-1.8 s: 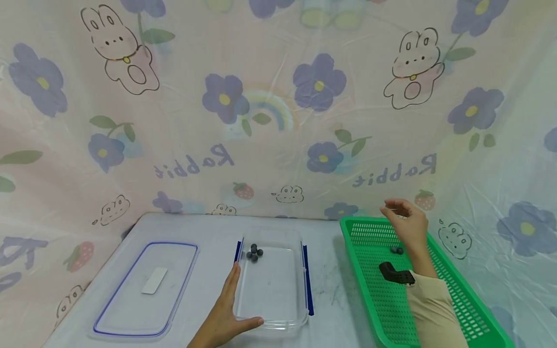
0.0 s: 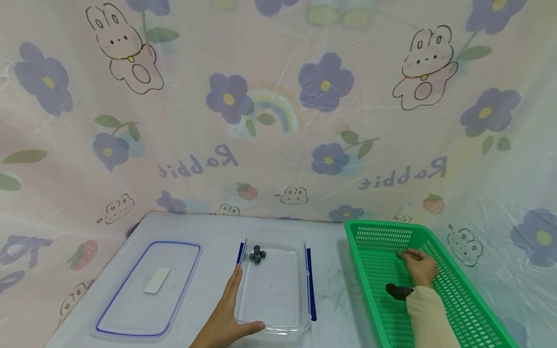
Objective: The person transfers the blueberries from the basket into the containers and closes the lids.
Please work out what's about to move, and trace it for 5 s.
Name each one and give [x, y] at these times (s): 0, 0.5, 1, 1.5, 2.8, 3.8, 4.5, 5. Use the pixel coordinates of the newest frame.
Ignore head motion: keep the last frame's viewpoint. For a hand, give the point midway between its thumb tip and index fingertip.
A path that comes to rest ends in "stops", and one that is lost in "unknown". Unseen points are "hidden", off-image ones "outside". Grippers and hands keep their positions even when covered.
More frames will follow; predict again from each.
blueberry: [399, 253] [400, 254] [399, 254] [398, 253] [396, 252] [399, 231] [395, 229] [375, 226]
right hand: [410, 253] [408, 256] [406, 257] [404, 256] [403, 256] [406, 231] [400, 228] [380, 227]

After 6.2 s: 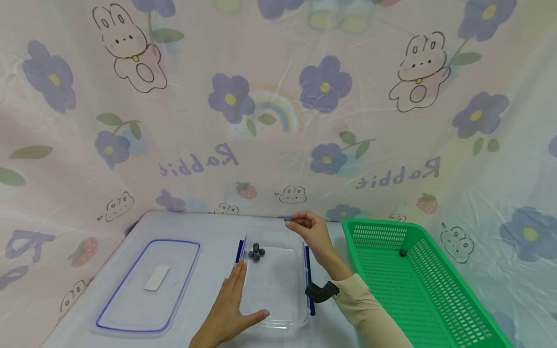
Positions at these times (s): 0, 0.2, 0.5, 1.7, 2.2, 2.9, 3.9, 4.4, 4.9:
blueberry: [288, 218] [278, 221] [271, 225] [256, 246] [256, 248] [250, 260] stops
right hand: [291, 223] [281, 224] [273, 228] [260, 247] [260, 250] [261, 233] [327, 197] [378, 205] [399, 220]

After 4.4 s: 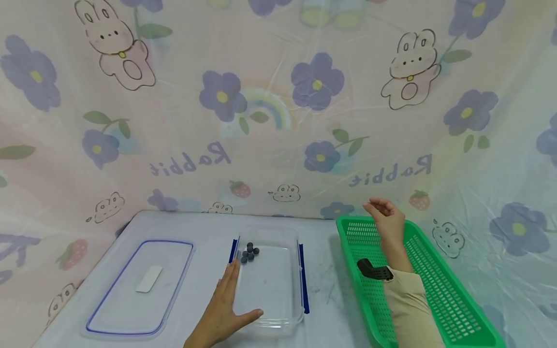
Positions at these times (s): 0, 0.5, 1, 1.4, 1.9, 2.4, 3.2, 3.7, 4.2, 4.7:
blueberry: [395, 249] [395, 249] [395, 249] [395, 249] [395, 249] [394, 246] [389, 246] [387, 246] [387, 239] [384, 225]
right hand: [371, 203] [392, 218] [403, 237] [404, 244] [404, 247] [403, 248] [397, 249] [394, 250] [394, 241] [388, 225]

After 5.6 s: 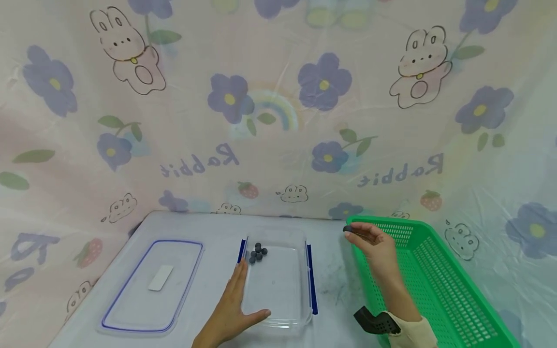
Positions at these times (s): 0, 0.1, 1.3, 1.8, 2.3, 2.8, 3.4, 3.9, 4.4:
blueberry: [347, 229] [334, 233] [261, 246] [253, 281] stops
left hand: [259, 288] [259, 288] [257, 286] [259, 287] [258, 285] [241, 279] [177, 271] [144, 267] [128, 269]
right hand: [351, 231] [338, 236] [267, 252] [269, 255] [269, 247] [258, 245] [188, 280] [179, 288] [189, 284]

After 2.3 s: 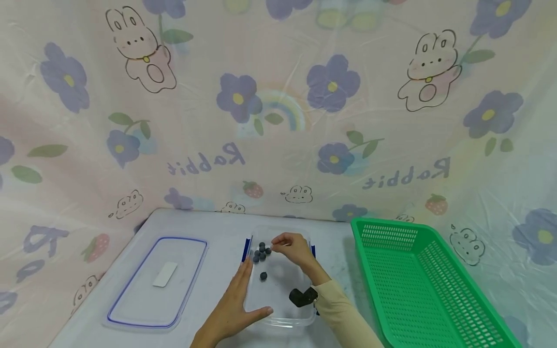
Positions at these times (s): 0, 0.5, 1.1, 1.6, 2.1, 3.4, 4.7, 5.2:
clear lid with blue seal: [161, 281] [161, 281] [161, 281] [161, 281] [161, 281] [166, 279] [184, 247] [222, 235]
left hand: [263, 284] [246, 277] [183, 268] [150, 264] [134, 265] [131, 275] [142, 248] [183, 234]
right hand: [273, 247] [263, 244] [194, 277] [185, 285] [193, 281] [199, 283] [222, 243] [261, 233]

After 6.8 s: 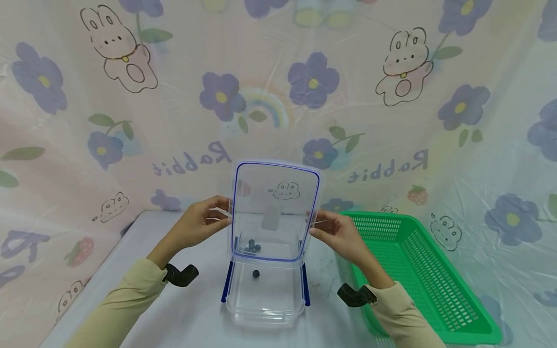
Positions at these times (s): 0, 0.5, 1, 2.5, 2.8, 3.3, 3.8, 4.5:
clear lid with blue seal: [272, 212] [279, 226] [273, 241] [266, 263] stops
left hand: [235, 216] [233, 224] [235, 233] [235, 259] [237, 259] [237, 261] [232, 257] [240, 268]
right hand: [311, 224] [315, 232] [310, 240] [299, 259] [300, 262] [301, 263] [308, 259] [302, 268]

